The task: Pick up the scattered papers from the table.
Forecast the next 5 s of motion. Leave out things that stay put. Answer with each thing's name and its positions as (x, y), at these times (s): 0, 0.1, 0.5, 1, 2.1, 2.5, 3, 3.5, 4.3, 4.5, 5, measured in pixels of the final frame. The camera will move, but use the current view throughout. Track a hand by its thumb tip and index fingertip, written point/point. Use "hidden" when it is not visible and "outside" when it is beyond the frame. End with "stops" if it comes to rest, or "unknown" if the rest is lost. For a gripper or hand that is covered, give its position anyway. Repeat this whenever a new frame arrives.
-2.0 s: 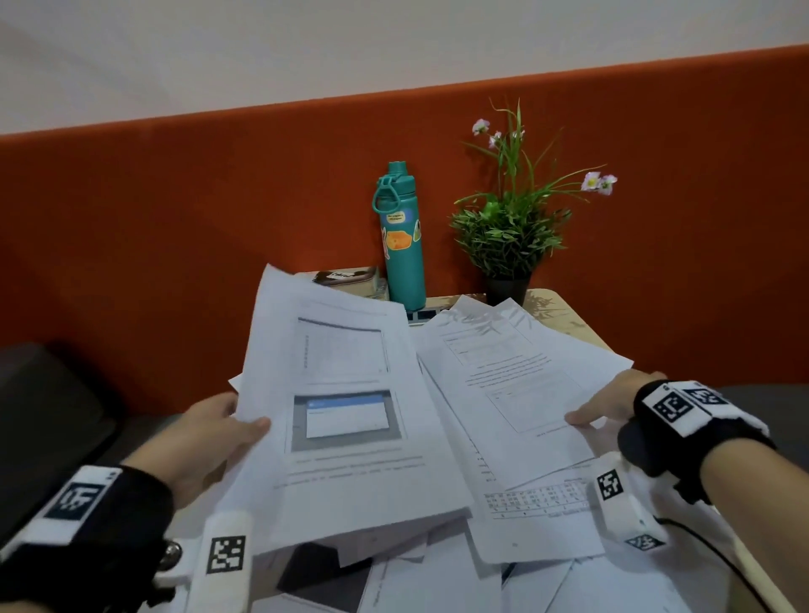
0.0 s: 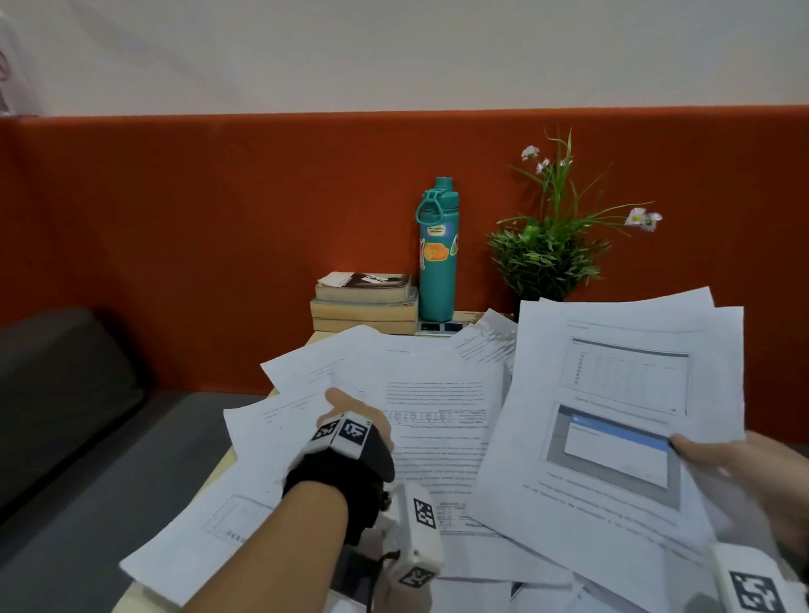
stack of printed white papers: hidden hidden (599, 431) (537, 423) (551, 437) (566, 435) (557, 441) (565, 441) (555, 446) (554, 443) (548, 424)
papers with diagram and text: hidden hidden hidden (328, 428) (373, 445) (343, 396) (356, 463) (347, 450) (355, 440) (371, 440) (326, 292)

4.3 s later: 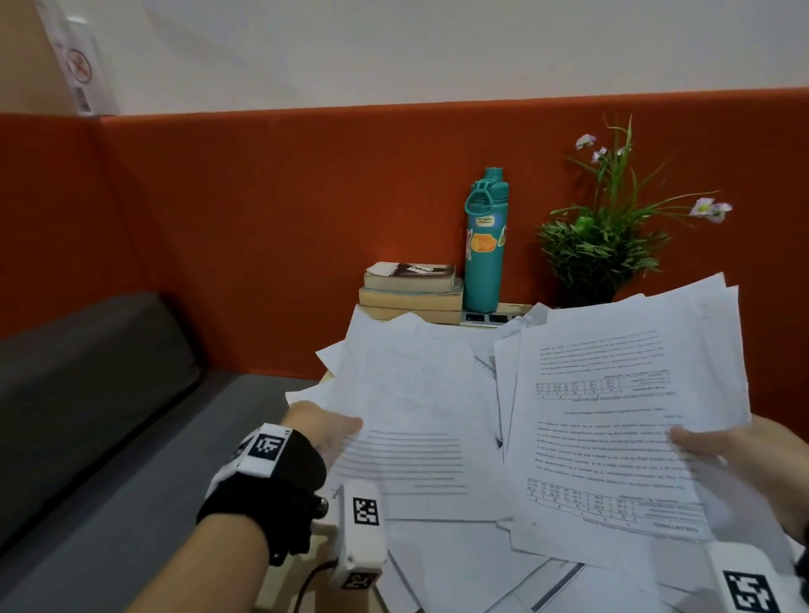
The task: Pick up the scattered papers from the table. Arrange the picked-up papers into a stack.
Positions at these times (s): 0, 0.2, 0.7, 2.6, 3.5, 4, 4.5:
stack of printed white papers: (619, 432) (619, 430) (612, 412) hidden hidden hidden hidden
papers with diagram and text: (411, 420) (426, 421) (398, 275) hidden hidden hidden hidden
left hand: (368, 427)/(333, 427) (356, 420)/(355, 419) (337, 275)/(343, 258) unknown
right hand: (662, 439)/(657, 424) (656, 439)/(653, 422) (660, 422)/(652, 402) unknown

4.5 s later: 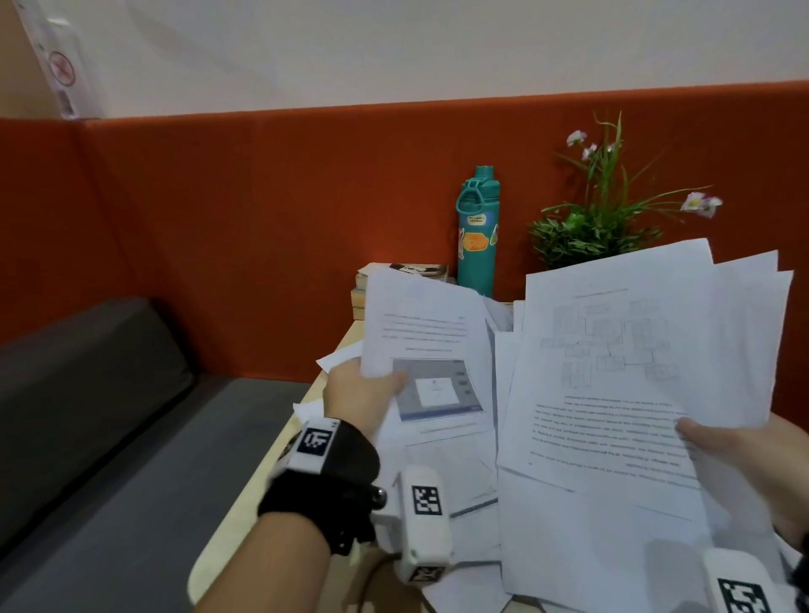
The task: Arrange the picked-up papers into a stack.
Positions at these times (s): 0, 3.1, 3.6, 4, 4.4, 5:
stack of printed white papers: hidden hidden hidden hidden (581, 396) (596, 334)
papers with dense text: hidden hidden hidden hidden (395, 350) (427, 257)

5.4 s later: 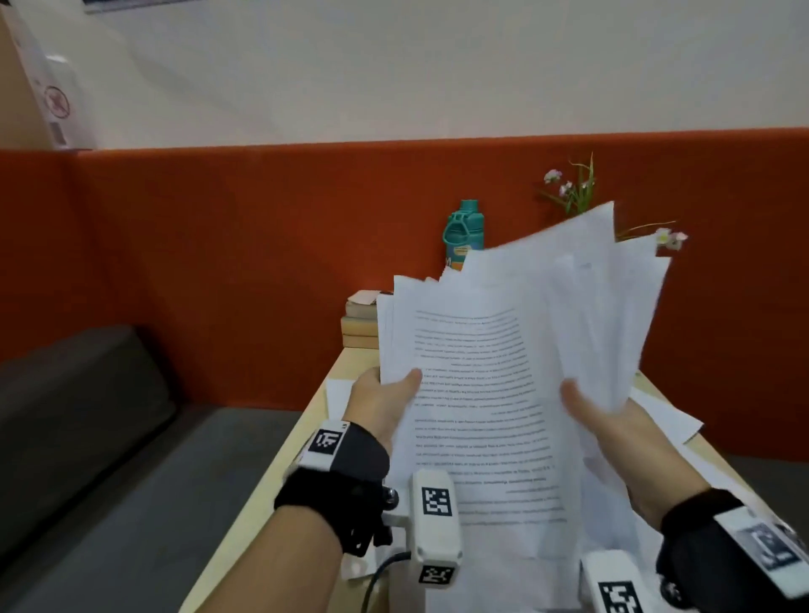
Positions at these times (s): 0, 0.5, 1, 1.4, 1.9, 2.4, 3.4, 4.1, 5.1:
stack of printed white papers: (506, 398) (450, 410) (386, 441) (383, 445) (382, 454) (381, 447) (403, 438) (407, 482) (411, 463)
papers with contents list: hidden hidden (593, 531) (592, 514) (593, 531) (596, 462) (602, 439) (518, 447) hidden
papers with large printed table: hidden hidden (533, 381) (533, 381) hidden hidden hidden hidden (552, 424)
left hand: (420, 372)/(414, 370) (406, 435)/(403, 402) (355, 456)/(353, 432) (340, 462)/(351, 443) (339, 466)/(350, 442) (348, 461)/(354, 445) (363, 460)/(367, 441) (371, 430)/(376, 431) (361, 482)/(367, 451)
right hand: (565, 377)/(553, 365) (512, 398)/(503, 389) (595, 463)/(645, 462) (614, 431)/(645, 408) (684, 552)/(729, 541) (661, 430)/(663, 410) (629, 405)/(639, 404) (564, 441)/(556, 425) (568, 456)/(596, 460)

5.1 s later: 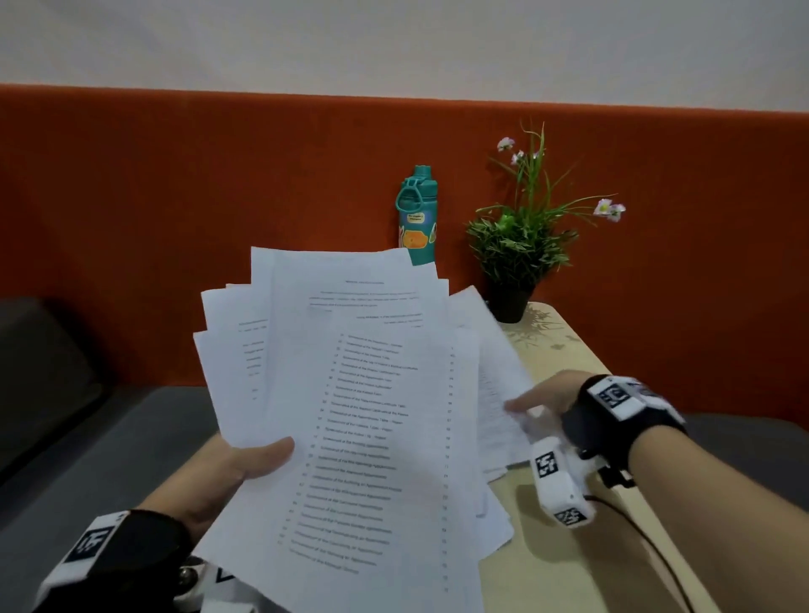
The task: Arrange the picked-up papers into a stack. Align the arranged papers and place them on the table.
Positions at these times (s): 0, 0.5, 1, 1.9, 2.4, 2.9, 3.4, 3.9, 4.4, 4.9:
stack of printed white papers: (360, 430) (350, 440) (355, 441) (402, 455) (413, 423) (483, 304) (526, 341) (523, 352) (481, 297) (456, 270)
papers with large printed table: (499, 386) (486, 371) (473, 358) (530, 247) hidden hidden hidden hidden hidden hidden
paper with small table and text: hidden hidden hidden hidden hidden (346, 409) (375, 394) (324, 179) hidden hidden
left hand: (308, 451)/(315, 421) (293, 454)/(307, 426) (292, 455)/(302, 423) (340, 443)/(343, 419) (363, 434)/(362, 402) (386, 290)/(382, 299) (377, 432)/(350, 427) (274, 216)/(279, 202) (399, 307)/(357, 290) (398, 270)/(349, 233)

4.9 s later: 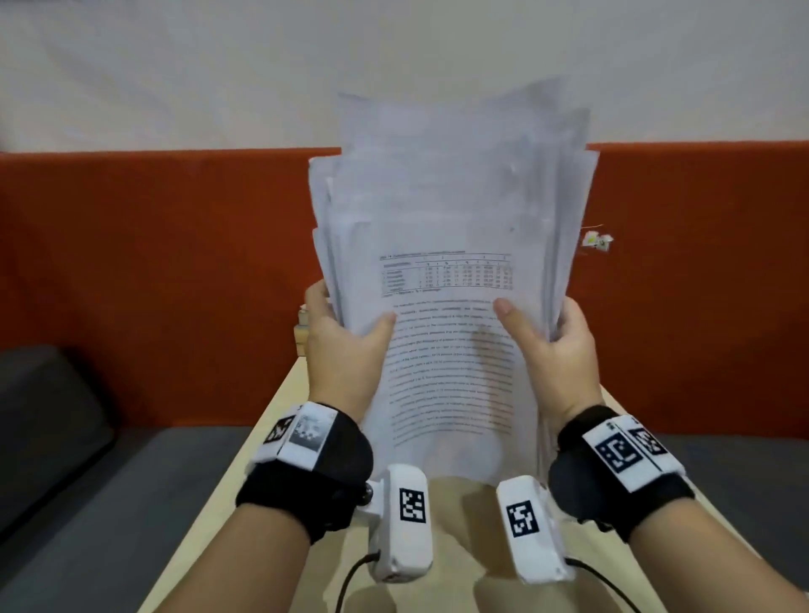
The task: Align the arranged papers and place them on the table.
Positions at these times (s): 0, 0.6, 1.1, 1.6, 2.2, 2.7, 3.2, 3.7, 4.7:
stack of printed white papers: (449, 310) (454, 329) (461, 325) (462, 338) (463, 354) (440, 323) (446, 359) (439, 386) (438, 335)
left hand: (394, 311)/(347, 279) (397, 303)/(355, 273) (391, 288)/(353, 255) (378, 238)/(301, 193) (489, 269)/(470, 175) (409, 232)/(403, 213) (338, 321)/(317, 308) (350, 355)/(340, 341) (372, 308)/(368, 296)
right hand: (503, 300)/(521, 288) (515, 286)/(537, 276) (529, 275)/(563, 265) (508, 322)/(518, 297) (500, 326)/(500, 298) (540, 329)/(565, 301) (548, 328)/(561, 310) (533, 354)/(532, 347) (494, 298)/(547, 260)

